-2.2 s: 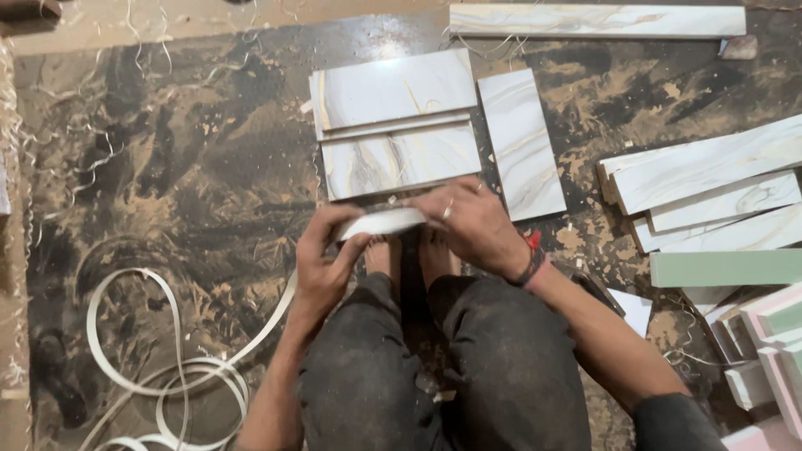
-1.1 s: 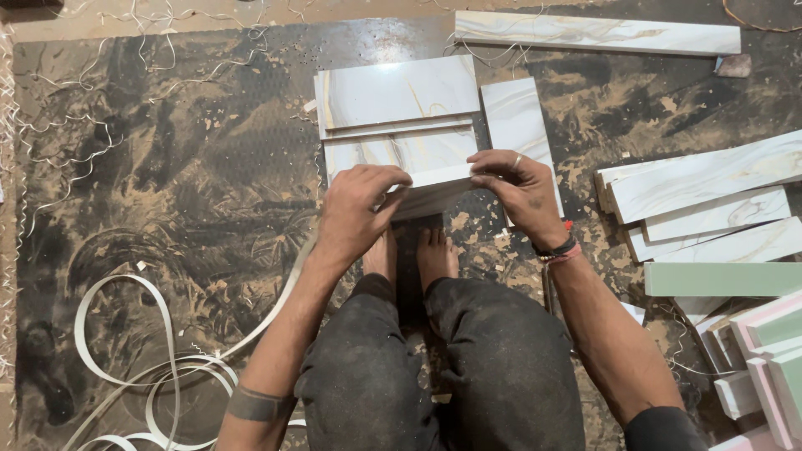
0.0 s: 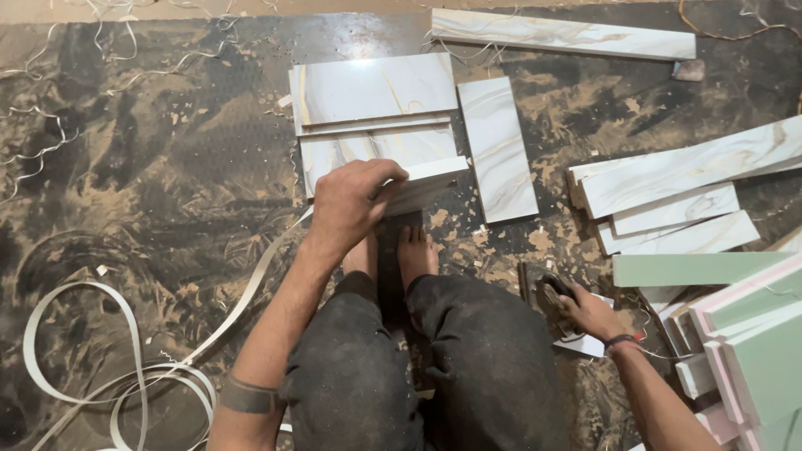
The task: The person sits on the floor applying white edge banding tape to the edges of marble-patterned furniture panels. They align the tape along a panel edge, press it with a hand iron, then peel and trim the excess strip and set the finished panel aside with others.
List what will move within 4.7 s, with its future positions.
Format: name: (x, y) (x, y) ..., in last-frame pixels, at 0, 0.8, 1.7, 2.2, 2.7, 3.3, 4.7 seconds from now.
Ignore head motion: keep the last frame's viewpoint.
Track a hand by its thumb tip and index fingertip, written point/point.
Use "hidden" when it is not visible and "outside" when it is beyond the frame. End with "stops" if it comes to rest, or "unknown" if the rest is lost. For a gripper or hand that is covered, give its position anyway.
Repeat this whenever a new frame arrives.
marble-patterned panel: (411, 188) (400, 194) (364, 210) (373, 205) (376, 204) (380, 200) (393, 192)
white edge banding tape: (257, 278) (241, 294) (227, 309) (235, 306) (224, 294) (256, 292) (257, 294)
metal hand iron with black handle: (551, 301) (471, 181) (346, 186) (355, 178) (365, 178) (390, 169) (567, 313)
left hand: (397, 186)/(398, 176) (400, 183)/(399, 178) (358, 198)/(334, 162) (367, 181)/(369, 193) (362, 189)/(358, 180) (366, 192)/(356, 178) (370, 196)/(366, 185)
right hand: (554, 293)/(563, 283) (495, 112)/(495, 116) (383, 119)/(397, 99) (383, 115)/(399, 95) (379, 118)/(394, 98) (392, 119)/(411, 97) (415, 144)/(428, 142)

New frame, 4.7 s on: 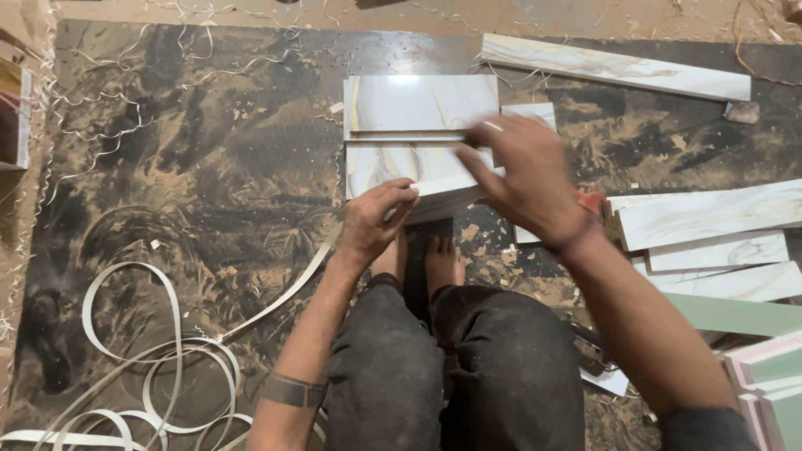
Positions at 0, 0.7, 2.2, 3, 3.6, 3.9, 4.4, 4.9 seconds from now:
marble-patterned panel: (436, 200) (441, 194) (462, 197) (475, 198) (478, 192) stops
white edge banding tape: (301, 281) (302, 281) (361, 277) (378, 212) (355, 232) (350, 240) (339, 246) (337, 249)
flat dark metal trimming blade: hidden hidden (497, 374) (523, 293) (528, 259) (515, 259) (522, 223) (526, 230)
left hand: (414, 202)/(412, 192) (425, 199)/(412, 180) (451, 209)/(473, 155) (493, 193)/(499, 171) stops
right hand: (464, 157)/(476, 157) (518, 145)/(476, 158) (503, 309)/(506, 303) (518, 271)/(519, 252) (541, 238)/(511, 219) (514, 247)/(500, 222) (517, 220)/(509, 195) (518, 211)/(509, 193)

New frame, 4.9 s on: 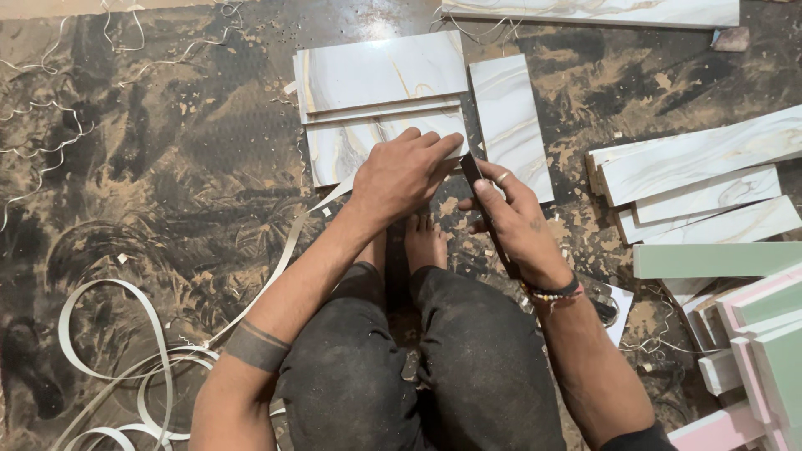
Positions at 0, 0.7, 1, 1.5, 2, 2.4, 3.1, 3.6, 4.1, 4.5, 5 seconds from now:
marble-patterned panel: (429, 169) (428, 171) (431, 165) (408, 168) (387, 177) (393, 178) (410, 173) (403, 197) (415, 196) (433, 193) (428, 192)
white edge banding tape: (287, 251) (284, 256) (285, 254) (215, 335) (268, 280) (266, 270) (233, 284) (194, 266) (239, 250) (254, 238) (253, 239)
metal hand iron with black handle: (594, 304) (594, 304) (594, 304) (594, 304) (594, 304) (594, 304) (594, 304) (594, 304) (594, 304) (594, 304) (566, 297)
left hand: (455, 167)/(454, 142) (455, 170)/(449, 147) (443, 167)/(458, 121) (399, 173)/(399, 136) (388, 180)/(384, 166) (391, 180)/(385, 162) (376, 190)/(367, 168) (321, 208)/(322, 195) (377, 204)/(375, 177) (420, 195)/(418, 183) (420, 197)/(416, 186)
right hand: (479, 184)/(471, 164) (476, 168)/(466, 152) (466, 218)/(468, 205) (489, 157)/(495, 135) (366, 136)/(379, 106) (369, 129)/(378, 93) (449, 169)/(452, 142) (489, 192)/(493, 174) (483, 192)/(486, 177) (483, 190)/(496, 166) (566, 289)/(575, 293)

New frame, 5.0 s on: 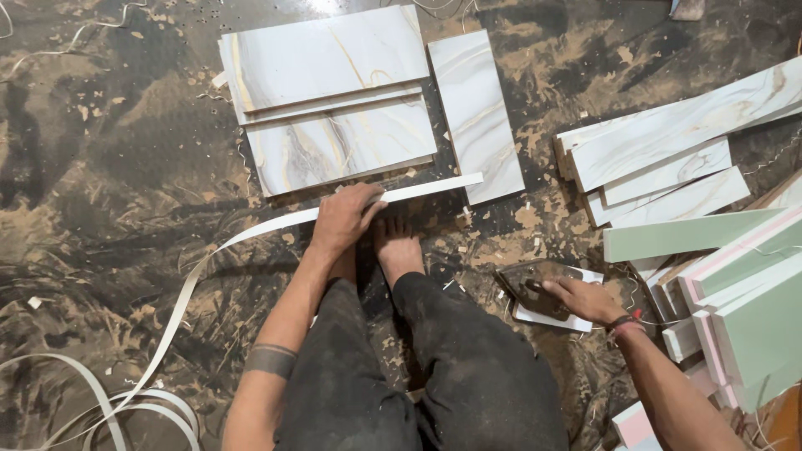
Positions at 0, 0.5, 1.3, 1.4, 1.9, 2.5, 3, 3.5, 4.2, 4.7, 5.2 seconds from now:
marble-patterned panel: (395, 197) (406, 195) (371, 204) (365, 206) (360, 209) (370, 207) (357, 207) (369, 213) (395, 205) stops
white edge banding tape: (195, 273) (190, 279) (173, 298) (174, 301) (192, 282) (175, 298) (169, 301) (175, 311) (165, 331) (151, 350) (161, 324)
metal hand iron with black handle: (541, 288) (511, 188) (407, 192) (404, 190) (392, 197) (445, 188) (336, 206) (495, 169) (316, 225) (291, 236) (287, 240)
left hand: (387, 204)/(382, 190) (389, 199)/(383, 186) (360, 211)/(353, 193) (332, 218)/(326, 201) (307, 228)/(300, 214) (307, 225)/(300, 213) (300, 225)/(293, 213) (328, 231)/(320, 221) (314, 227)/(308, 219) (313, 221)/(306, 226) (309, 223)/(306, 210)
right hand: (541, 281)/(548, 281) (539, 158)/(533, 173) (414, 157)/(427, 158) (412, 157)/(426, 156) (385, 178)/(395, 167) (457, 151)/(464, 148) (340, 185)/(352, 171) (511, 127)/(515, 131) (324, 193)/(340, 182) (311, 197)/(329, 185) (307, 197)/(327, 183)

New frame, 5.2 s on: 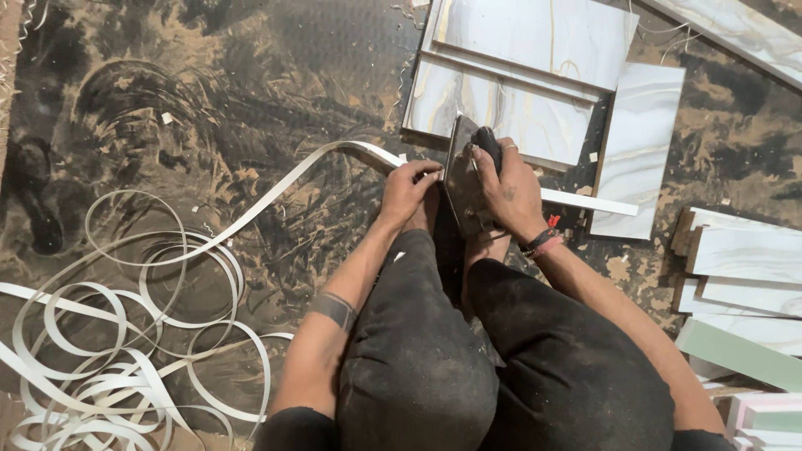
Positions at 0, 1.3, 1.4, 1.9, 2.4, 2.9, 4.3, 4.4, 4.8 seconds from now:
white edge banding tape: (276, 192) (291, 181) (295, 179) (324, 164) (325, 167) (314, 167) (311, 149) stops
metal hand iron with black handle: (472, 175) (496, 179) (524, 184) (677, 238) (615, 344) stops
left hand: (440, 171)/(442, 159) (441, 181)/(453, 163) (443, 182)/(455, 165) (444, 183)/(453, 166) (446, 173)/(447, 168) (446, 172)/(448, 167) (459, 194)/(468, 174) (462, 191)/(471, 173) (463, 190)/(464, 176)
right hand: (474, 147)/(490, 143) (501, 163)/(515, 157) (532, 169)/(547, 162) (709, 221)/(701, 229) (609, 324)/(620, 325) (550, 152)/(562, 158) (588, 155)/(582, 172) (627, 149)/(620, 170) (478, 139)/(490, 149)

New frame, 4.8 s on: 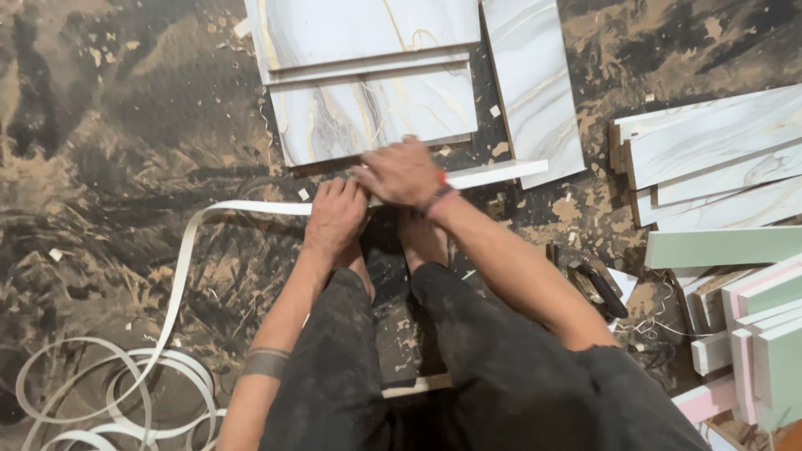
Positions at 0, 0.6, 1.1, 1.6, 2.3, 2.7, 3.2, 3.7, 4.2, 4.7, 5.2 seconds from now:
marble-patterned panel: (445, 182) (421, 185) (422, 195) (430, 187) (428, 198) (430, 198) (426, 201) (405, 204) (381, 199) (380, 205) (384, 199)
white edge banding tape: (188, 238) (179, 257) (184, 403) (226, 335) outside outside outside (204, 413) (221, 356) (219, 346) (210, 348)
metal hand iron with black handle: (589, 286) (589, 286) (589, 286) (589, 286) (589, 286) (582, 290) (602, 200) (493, 194) (436, 197) (439, 193) (436, 201)
left hand: (370, 204)/(364, 191) (367, 209)/(367, 159) (421, 212)/(422, 167) (410, 220)/(399, 188) (390, 203)/(377, 178) (391, 201)/(377, 178) (390, 198)/(376, 174) (390, 193)/(374, 169) (377, 171)/(372, 179) (382, 166)/(372, 167) (353, 199)/(343, 185)
right hand: (340, 166)/(363, 165) (483, 129)/(493, 134) (436, 186)/(441, 158) (444, 184)/(448, 161) (571, 233)/(583, 234) (573, 261)/(576, 257) (663, 122)/(633, 128) (484, 90)/(509, 78) (411, 98)/(447, 71) (414, 97)/(453, 58) (407, 104)/(447, 72)

